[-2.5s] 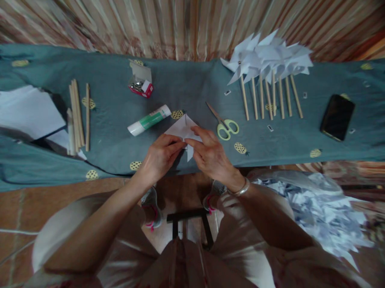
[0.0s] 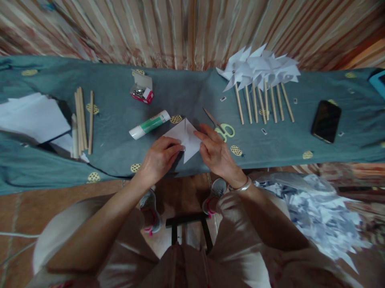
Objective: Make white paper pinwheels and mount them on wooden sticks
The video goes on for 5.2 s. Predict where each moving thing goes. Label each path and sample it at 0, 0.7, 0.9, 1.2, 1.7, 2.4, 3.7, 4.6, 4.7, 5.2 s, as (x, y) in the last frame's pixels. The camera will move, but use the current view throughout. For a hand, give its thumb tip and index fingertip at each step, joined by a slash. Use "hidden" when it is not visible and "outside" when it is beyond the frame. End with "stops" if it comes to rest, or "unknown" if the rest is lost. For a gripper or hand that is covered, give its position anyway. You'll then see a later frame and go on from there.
left hand: (179, 150)/(184, 149) (186, 162)/(185, 144) (186, 160)/(186, 150) (184, 158)/(187, 156) (186, 162)/(186, 159) (182, 162)/(186, 158) stops
right hand: (202, 146)/(193, 132) (201, 144)/(194, 137) (202, 145)/(194, 140) (198, 157)/(193, 146) (198, 155)/(195, 158) (188, 152)/(187, 155) (186, 155)/(186, 157) (187, 157)/(183, 153) (187, 158)/(182, 153) (188, 157)/(178, 155)

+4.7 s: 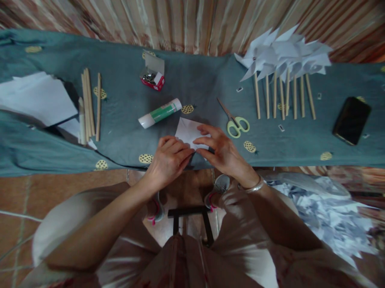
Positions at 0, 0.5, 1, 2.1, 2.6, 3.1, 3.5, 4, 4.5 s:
right hand: (197, 150)/(192, 145) (199, 150)/(187, 147) (195, 151)/(186, 146) (213, 146)/(204, 144) (212, 147)/(205, 144) (205, 151)/(203, 151) (204, 149)/(202, 150) (201, 144)/(201, 148) (202, 145)/(201, 144)

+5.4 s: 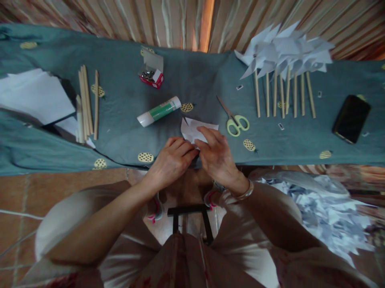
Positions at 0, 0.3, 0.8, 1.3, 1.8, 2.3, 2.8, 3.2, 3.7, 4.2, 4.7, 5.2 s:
left hand: (195, 155)/(197, 154) (195, 155)/(197, 153) (195, 155)/(195, 156) (194, 153)/(197, 151) (190, 146)/(193, 142) (195, 151)/(196, 151) (192, 153)/(194, 151) (191, 154)/(194, 153) (194, 156)/(199, 150) stops
right hand: (199, 147)/(193, 147) (202, 146)/(195, 144) (197, 148)/(188, 142) (212, 141)/(202, 128) (213, 145)/(202, 138) (209, 149)/(201, 139) (209, 153)/(207, 143) (211, 145)/(210, 147) (203, 140)/(202, 142) (198, 140)/(198, 141) (201, 143)/(200, 142) (200, 144)/(200, 143)

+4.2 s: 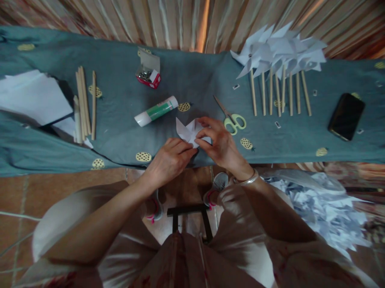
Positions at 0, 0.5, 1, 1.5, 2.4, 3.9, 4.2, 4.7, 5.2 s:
right hand: (195, 139)/(196, 140) (198, 142)/(198, 141) (197, 143)/(197, 143) (198, 144)/(196, 143) (198, 144)/(196, 144) (206, 140)/(194, 135) (199, 142)/(189, 139) (196, 143)/(187, 139) (207, 128)/(205, 115)

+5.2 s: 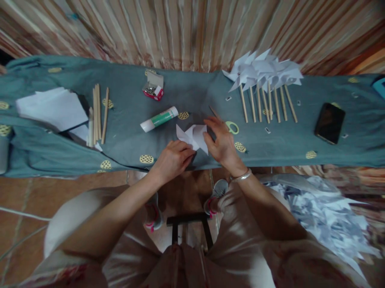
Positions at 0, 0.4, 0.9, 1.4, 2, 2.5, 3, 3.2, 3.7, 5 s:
white paper pinwheel: (192, 140) (194, 138) (193, 135) (190, 132) (187, 126) (191, 128) (193, 130) (192, 130) (192, 131) (187, 127)
left hand: (193, 155)/(194, 155) (191, 154)/(192, 153) (187, 145)/(187, 133) (191, 133)/(187, 133) (188, 127)/(185, 127) (191, 130)/(188, 130) (194, 132)/(190, 131) (195, 133)/(191, 132) (195, 134)/(191, 132) (188, 129)/(187, 128)
right hand: (204, 133)/(202, 122) (203, 135)/(203, 123) (202, 133)/(202, 123) (200, 129)/(203, 125) (207, 134)/(206, 118) (198, 137)/(196, 139) (198, 137)/(198, 139) (198, 137)/(198, 139) (197, 137)/(198, 139) (216, 123)/(212, 118)

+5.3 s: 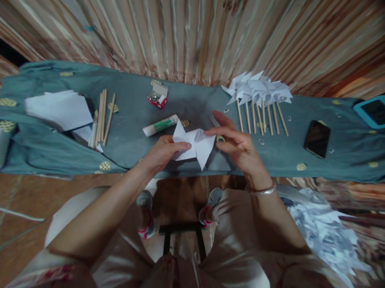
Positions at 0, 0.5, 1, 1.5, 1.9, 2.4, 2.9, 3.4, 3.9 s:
left hand: (193, 148)/(192, 144) (195, 156)/(194, 152) (195, 155)/(194, 151) (195, 151)/(193, 148) (195, 151)/(193, 149) (196, 151)/(194, 150) (196, 151)/(194, 150) (197, 152)/(193, 151) (194, 147)/(192, 145)
right hand: (215, 144)/(206, 135) (207, 154)/(203, 152) (199, 155)/(196, 156) (199, 149)/(196, 151) (200, 148)/(197, 152) (199, 148)/(197, 153) (198, 148)/(196, 152) (198, 148)/(196, 153) (199, 146)/(197, 138)

